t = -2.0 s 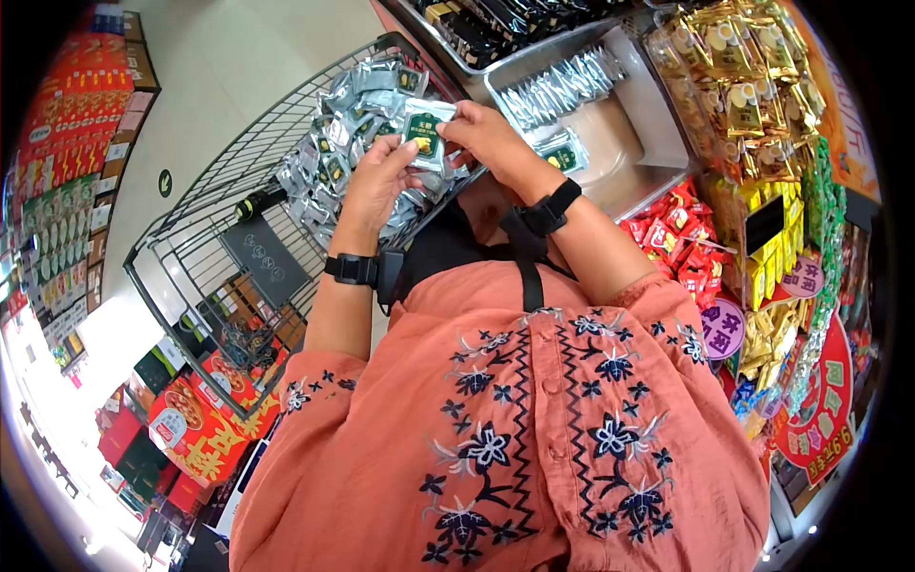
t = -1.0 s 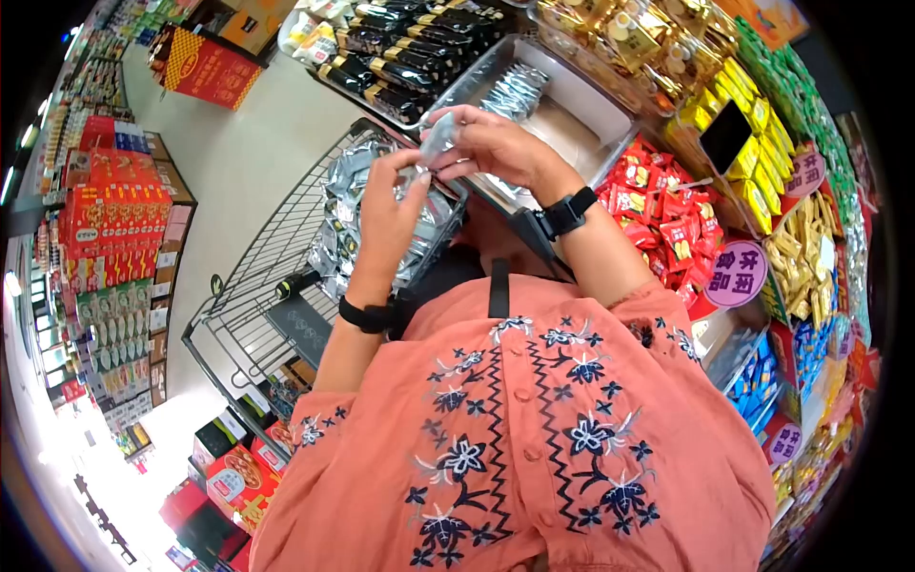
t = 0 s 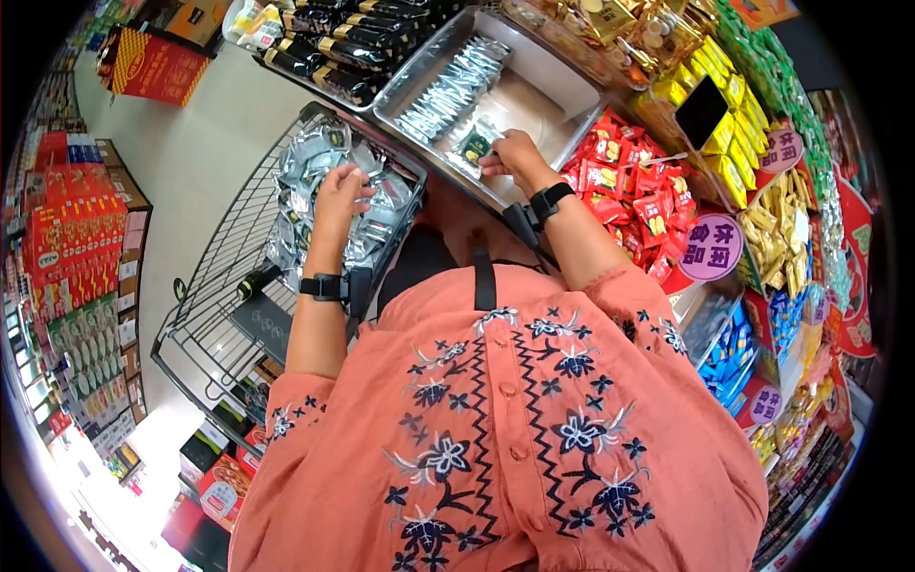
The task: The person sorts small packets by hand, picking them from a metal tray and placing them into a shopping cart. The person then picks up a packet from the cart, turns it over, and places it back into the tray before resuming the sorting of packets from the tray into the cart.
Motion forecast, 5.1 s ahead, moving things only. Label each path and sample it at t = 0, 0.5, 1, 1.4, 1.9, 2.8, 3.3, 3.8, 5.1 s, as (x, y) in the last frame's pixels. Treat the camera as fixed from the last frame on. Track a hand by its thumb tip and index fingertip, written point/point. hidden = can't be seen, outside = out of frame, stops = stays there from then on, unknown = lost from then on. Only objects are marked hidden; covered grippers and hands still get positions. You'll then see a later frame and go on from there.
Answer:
silver packet with green label: hidden hidden hidden (374, 176) (328, 166) (408, 151) (471, 141) (472, 152) (472, 152)
left hand: (358, 170)/(358, 167) (347, 197)/(349, 199) (384, 196)/(389, 182) (368, 184)/(368, 183) (321, 177)/(329, 171) (378, 145)/(390, 142) (330, 171)/(339, 172) (327, 198)/(322, 197) (311, 173)/(330, 168)
right hand: (492, 142)/(497, 135) (473, 97)/(472, 89) (377, 160)/(377, 165) (374, 168)/(374, 171) (350, 158)/(353, 157) (423, 126)/(420, 122) (495, 131)/(494, 126) (455, 92)/(451, 89) (337, 174)/(335, 173)

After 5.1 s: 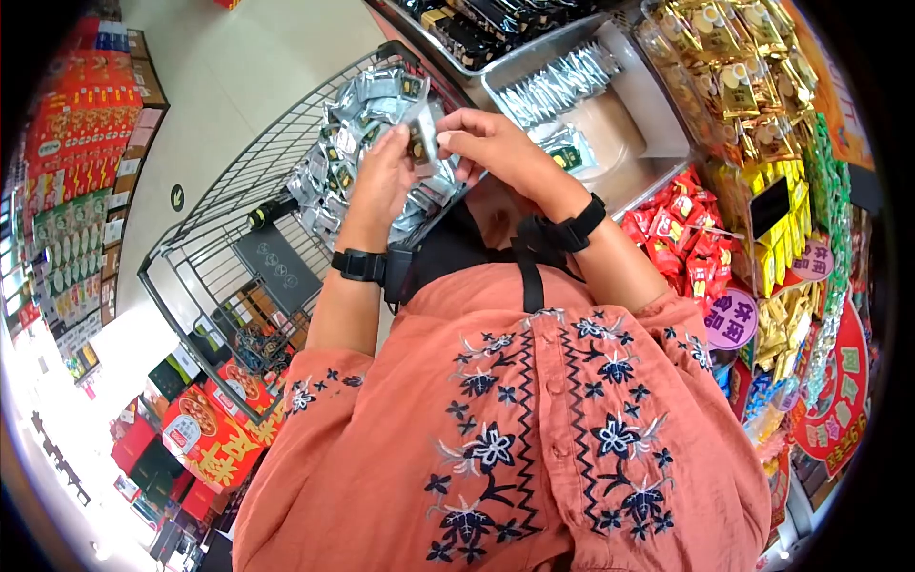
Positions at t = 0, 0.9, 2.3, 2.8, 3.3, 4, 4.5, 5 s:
silver packet with green label: (420, 140) (561, 132) hidden (569, 151) (569, 151) (569, 151) hidden hidden
silver packet with green label: hidden hidden hidden (382, 145) (444, 138) (453, 137) (488, 130) (577, 143)
left hand: (405, 125)/(426, 126) (529, 117)/(530, 110) (393, 167)/(380, 164) (362, 145)/(364, 145) (405, 114)/(421, 122) (436, 150)/(440, 147) (469, 139)/(469, 133) (425, 132)/(425, 133)
right hand: (445, 140)/(435, 135) (592, 129)/(584, 122) (509, 115)/(501, 116) (459, 138)/(457, 125) (451, 138)/(450, 137) (478, 116)/(473, 118) (508, 120)/(499, 116) (599, 140)/(593, 136)

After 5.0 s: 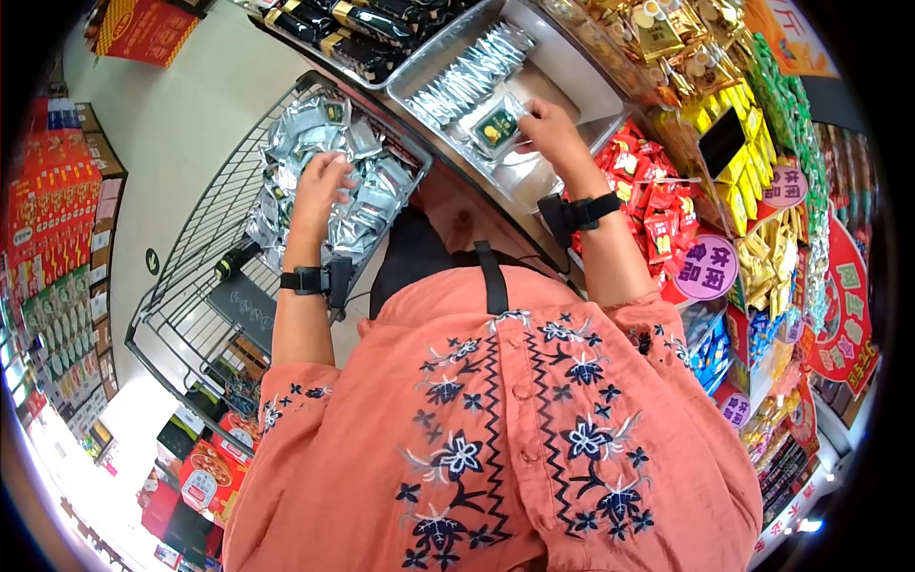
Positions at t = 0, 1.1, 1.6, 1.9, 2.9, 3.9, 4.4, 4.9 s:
silver packet with green label: hidden hidden hidden (315, 194) (447, 107) (516, 133) (493, 147) (485, 150)
left hand: (342, 157)/(346, 156) (329, 203)/(325, 198) (325, 211)/(322, 214) (288, 197)/(293, 199) (427, 119)/(427, 113) (496, 114)/(492, 100) (487, 141)/(480, 134) (416, 57)/(428, 51)
right hand: (518, 119)/(512, 117) (513, 93)/(515, 94) (432, 114)/(430, 115) (377, 151)/(373, 139) (481, 118)/(462, 118) (539, 125)/(533, 116) (503, 129)/(501, 124) (482, 108)/(469, 100)

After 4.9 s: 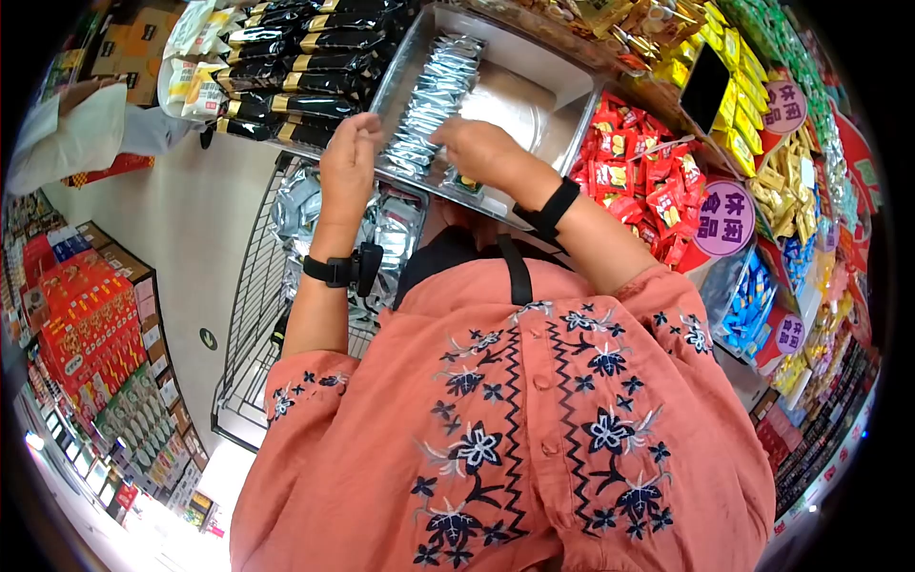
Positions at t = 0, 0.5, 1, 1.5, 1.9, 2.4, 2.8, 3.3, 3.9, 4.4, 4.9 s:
left hand: (366, 130)/(374, 118) (358, 135)/(367, 124) (359, 133)/(370, 124) (373, 143)/(381, 134) (385, 138)/(392, 127) (400, 134)/(405, 124) stops
right hand: (450, 149)/(436, 143) (429, 179)/(422, 178) (428, 178)/(412, 169) (429, 168)/(422, 165) (432, 157)/(426, 150) (437, 141)/(433, 135) (446, 133)/(437, 123) (455, 120)/(443, 110) (460, 116)/(446, 100) (463, 99)/(450, 84) (470, 87)/(457, 76)

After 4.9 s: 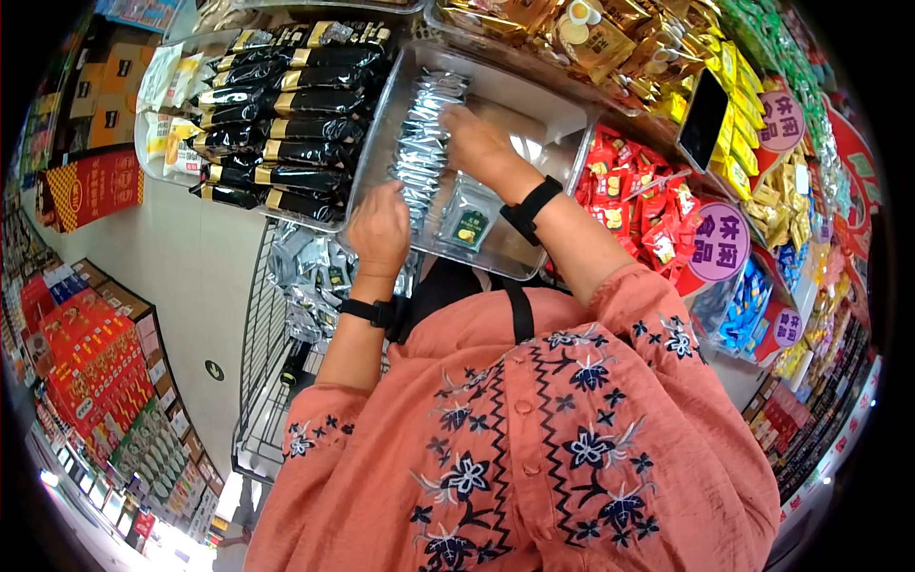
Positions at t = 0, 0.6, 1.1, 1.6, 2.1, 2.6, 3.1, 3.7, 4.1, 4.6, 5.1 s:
small stack of silver packets: (470, 214) (470, 214) (469, 210) (467, 196) (467, 200) (467, 199) (482, 198) (489, 200) (483, 195) (482, 202) (478, 208)
left hand: (397, 198)/(399, 185) (397, 199)/(399, 186) (422, 202)/(412, 184) (489, 226)/(465, 197) (491, 225)/(473, 209) (487, 224)/(471, 203) (499, 231)/(480, 194) (503, 249)/(481, 201) (498, 241)/(484, 190) (482, 246)/(486, 200) (470, 186)/(467, 170)
right hand: (459, 136)/(444, 123) (465, 124)/(450, 104) (469, 166)/(485, 164) (479, 158)/(487, 168) (476, 169)/(482, 181) (472, 167)/(476, 180) (480, 149)/(480, 160) (480, 164)/(485, 172) (474, 159)/(478, 164) (487, 167)/(485, 164) (500, 178)/(486, 171)

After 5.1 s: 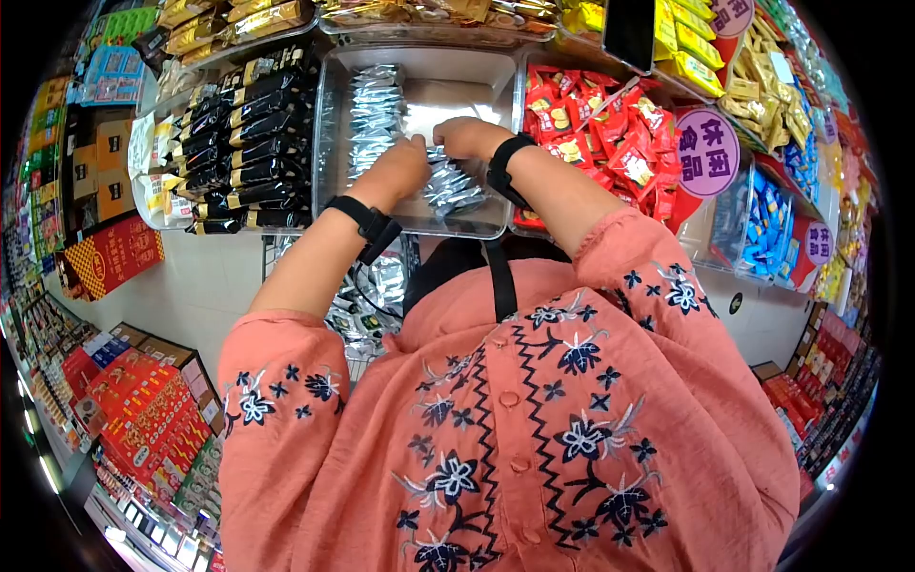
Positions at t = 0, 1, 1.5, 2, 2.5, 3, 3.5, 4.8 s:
small stack of silver packets: (449, 183) (446, 165) (456, 138) (441, 102) (435, 93) (434, 89) (432, 101) (425, 101)
left hand: (421, 161)/(417, 148) (434, 160)/(438, 138) (434, 142)/(447, 118) (426, 91)/(439, 70) (423, 88)/(420, 70) (428, 118)/(429, 109) (413, 122)/(415, 113) (414, 125)/(413, 116)
right hand: (451, 147)/(439, 144) (462, 196)/(453, 174) (460, 175)/(457, 165) (457, 123)/(456, 109) (441, 117)/(441, 102) (443, 115)/(451, 97) (439, 83)/(458, 77) (427, 71)/(430, 83)

